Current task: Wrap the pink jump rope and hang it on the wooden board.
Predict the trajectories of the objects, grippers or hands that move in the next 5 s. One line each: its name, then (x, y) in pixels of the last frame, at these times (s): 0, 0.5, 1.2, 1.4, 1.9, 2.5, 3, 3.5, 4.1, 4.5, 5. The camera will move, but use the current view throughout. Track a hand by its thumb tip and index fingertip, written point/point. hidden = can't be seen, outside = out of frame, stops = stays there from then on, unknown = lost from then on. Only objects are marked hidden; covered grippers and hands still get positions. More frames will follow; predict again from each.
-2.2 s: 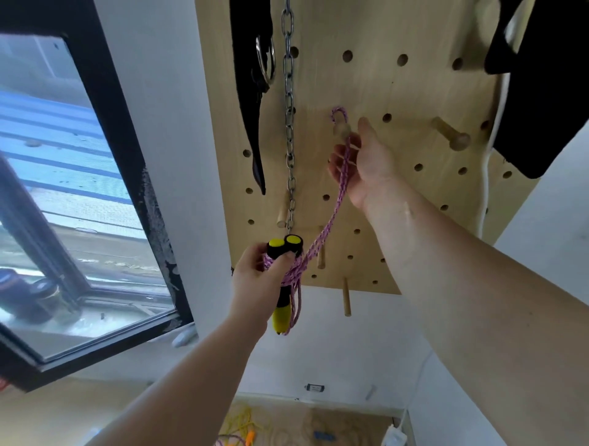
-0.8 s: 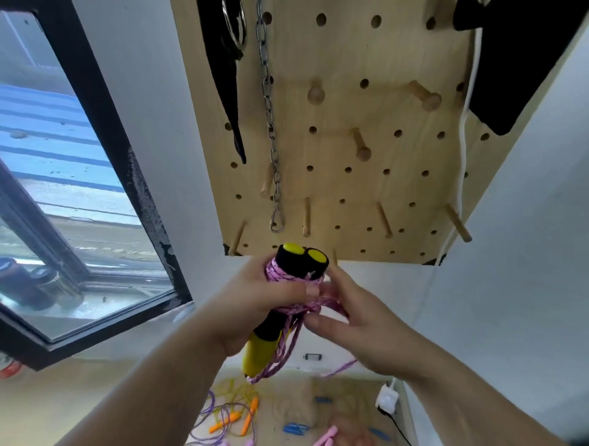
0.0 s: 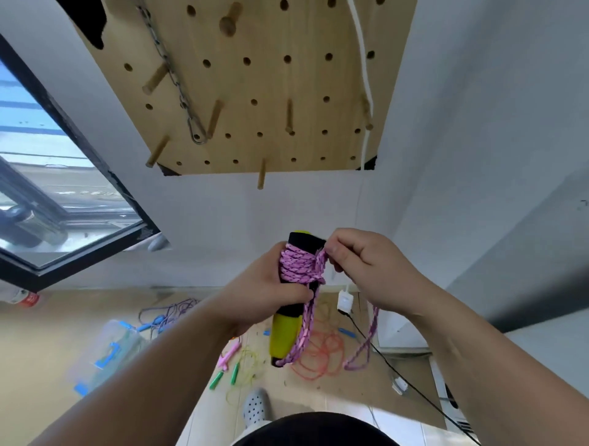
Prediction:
pink jump rope with black and yellow handles: (294, 292) (316, 282) (283, 286) (294, 286) (304, 279) (308, 270) (273, 268) (261, 275) (273, 290) (232, 275) (300, 306)
left hand: (308, 295)/(316, 265) (336, 268)/(335, 273) (293, 257)/(302, 272) (302, 255)/(303, 256) (318, 263)/(315, 247) (336, 280)/(324, 254) (271, 243)/(279, 248) (242, 246)/(259, 253) (262, 265)/(268, 261) (209, 246)/(223, 254) (308, 291)/(314, 270)
right hand: (327, 244)/(335, 267) (343, 287)/(361, 307) (330, 255)/(342, 243) (298, 277)/(310, 284) (316, 265)/(323, 273) (321, 282)/(336, 268) (312, 305)/(309, 292) (329, 308)/(339, 324) (303, 268)/(305, 295) (369, 271)/(373, 284) (289, 310)/(289, 246)

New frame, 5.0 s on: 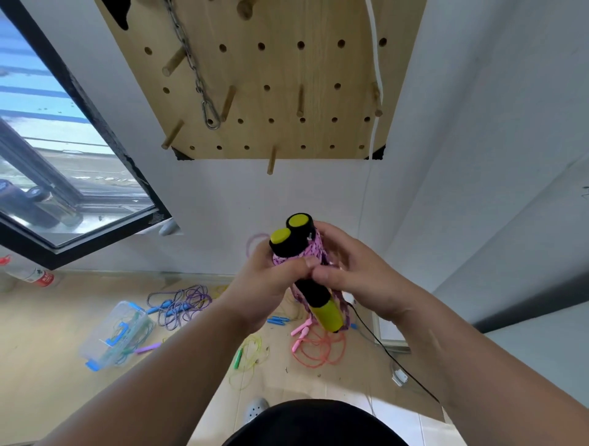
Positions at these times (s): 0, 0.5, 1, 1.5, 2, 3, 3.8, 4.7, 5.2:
pink jump rope with black and yellow handles: (308, 274) (281, 280) (256, 271) (251, 276) (277, 281) (281, 271) (297, 250) (304, 234) (279, 213)
left hand: (317, 259)/(322, 243) (289, 264)/(319, 254) (254, 245)/(274, 234) (247, 232)/(288, 228) (295, 245)/(302, 255) (289, 290)/(310, 263) (303, 259)/(283, 260) (306, 224)/(327, 235) (280, 209)/(297, 207)
right hand: (298, 273)/(300, 222) (312, 230)/(272, 234) (284, 252)/(310, 279) (325, 256)/(348, 281) (292, 285)/(280, 225) (327, 267)/(318, 279) (309, 234)/(311, 239) (328, 225)/(335, 239) (347, 252)/(329, 253)

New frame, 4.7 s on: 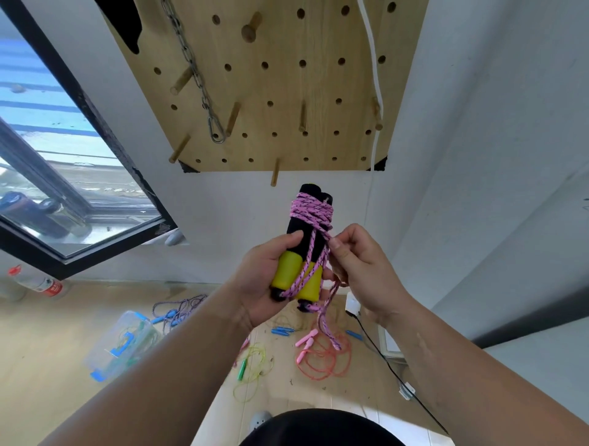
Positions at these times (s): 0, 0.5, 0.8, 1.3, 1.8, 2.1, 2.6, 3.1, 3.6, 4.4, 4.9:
pink jump rope with black and yellow handles: (305, 246) (281, 226) (305, 233) (258, 210) (288, 222) (275, 228) (320, 311) (290, 252) (310, 258) (305, 263) (319, 260)
left hand: (306, 237)/(328, 247) (281, 223)/(298, 220) (310, 234)/(330, 233) (268, 215)/(271, 209) (295, 232)/(294, 218) (284, 241)/(282, 222) (311, 334)/(324, 311) (299, 269)/(277, 248) (304, 283)/(323, 264) (310, 280)/(316, 257) (307, 249)/(319, 248)
right hand: (329, 237)/(336, 252) (348, 263)/(331, 265) (337, 271)/(319, 271) (374, 289)/(366, 302) (315, 269)/(305, 278) (324, 287)/(315, 301) (335, 284)/(337, 296) (297, 249)/(294, 252) (329, 277)/(334, 284) (308, 259)/(300, 253) (315, 274)/(314, 268)

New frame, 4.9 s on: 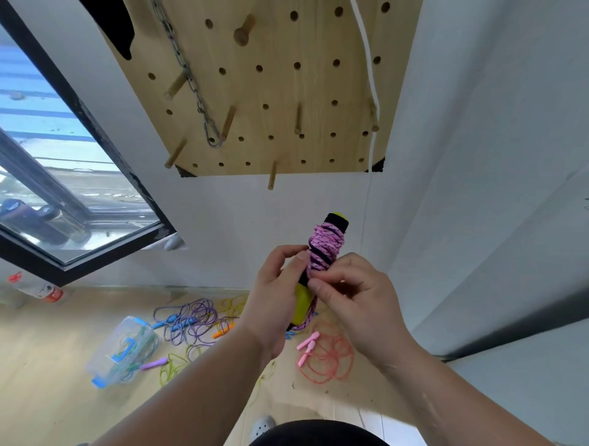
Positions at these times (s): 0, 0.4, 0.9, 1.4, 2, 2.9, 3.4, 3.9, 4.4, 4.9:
pink jump rope with black and yellow handles: (315, 267) (315, 261) (311, 249) (296, 249) (296, 244) (288, 253) (281, 254) (238, 252) (211, 257) (215, 257)
left hand: (302, 255)/(314, 253) (300, 254)/(316, 238) (305, 246)/(316, 230) (293, 247)/(292, 236) (304, 290)/(283, 215) (298, 294)/(273, 223) (287, 297)/(271, 224) (233, 301)/(238, 249) (205, 300)/(209, 236) (210, 304)/(221, 251)
right hand: (310, 281)/(309, 275) (312, 276)/(323, 256) (318, 259)/(323, 254) (296, 266)/(304, 257) (300, 262)/(302, 244) (297, 267)/(293, 253) (285, 270)/(289, 261) (238, 273)/(245, 281) (213, 278)/(211, 277) (214, 268)/(221, 283)

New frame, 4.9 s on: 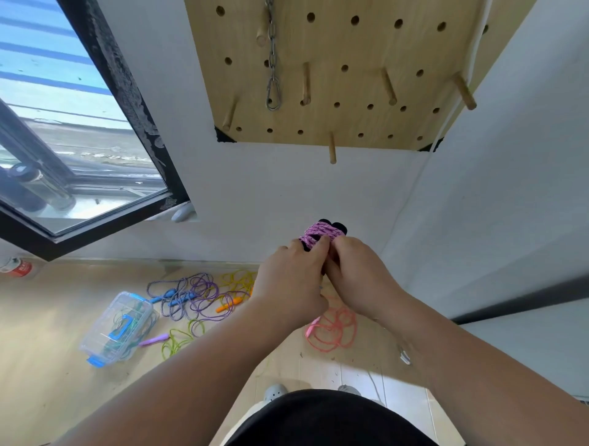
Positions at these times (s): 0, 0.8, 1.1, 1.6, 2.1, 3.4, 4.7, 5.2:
pink jump rope with black and yellow handles: (320, 237) (342, 240) (347, 212) (346, 221) (343, 231) (247, 177) (228, 139) (228, 129)
left hand: (317, 288)/(325, 231) (350, 278)/(336, 242) (362, 249)/(339, 212) (351, 262)/(334, 219) (331, 273)/(341, 221) (263, 171)/(246, 164) (230, 144)/(220, 129) (232, 135)/(220, 126)
right hand: (322, 249)/(334, 266) (342, 236)/(343, 238) (345, 193)/(360, 202) (345, 220)/(337, 219) (352, 215)/(354, 228) (247, 136)/(254, 140) (240, 122)/(234, 120) (236, 94)/(242, 108)

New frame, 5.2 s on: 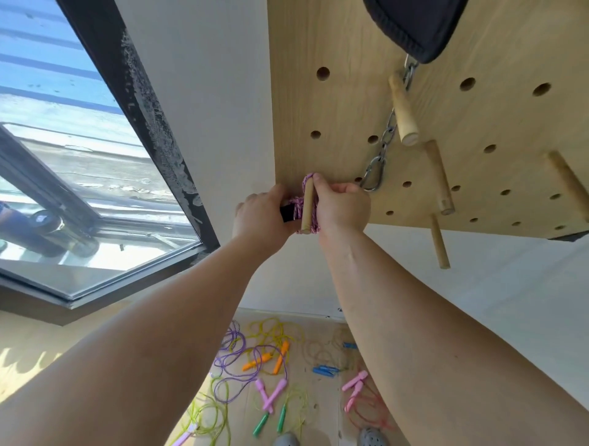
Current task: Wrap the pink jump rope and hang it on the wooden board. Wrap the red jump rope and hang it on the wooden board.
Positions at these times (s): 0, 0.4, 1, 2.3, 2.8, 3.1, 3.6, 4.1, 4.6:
pink jump rope with black and yellow handles: (296, 211) (307, 221) (317, 224) stops
red jump rope with pink handles: (364, 397) (364, 397) (364, 397) (364, 390) (365, 397) (369, 393) outside outside outside
left hand: (300, 218)/(284, 203) (301, 237)/(277, 210) outside/(282, 418) (359, 384)/(350, 373) (349, 397)/(350, 393) (359, 392)/(356, 390) outside outside outside
right hand: (316, 170)/(322, 188) (348, 215)/(343, 213) (375, 386)/(377, 391) (362, 388)/(362, 367) (363, 391)/(365, 394) (376, 394)/(382, 396) outside outside outside

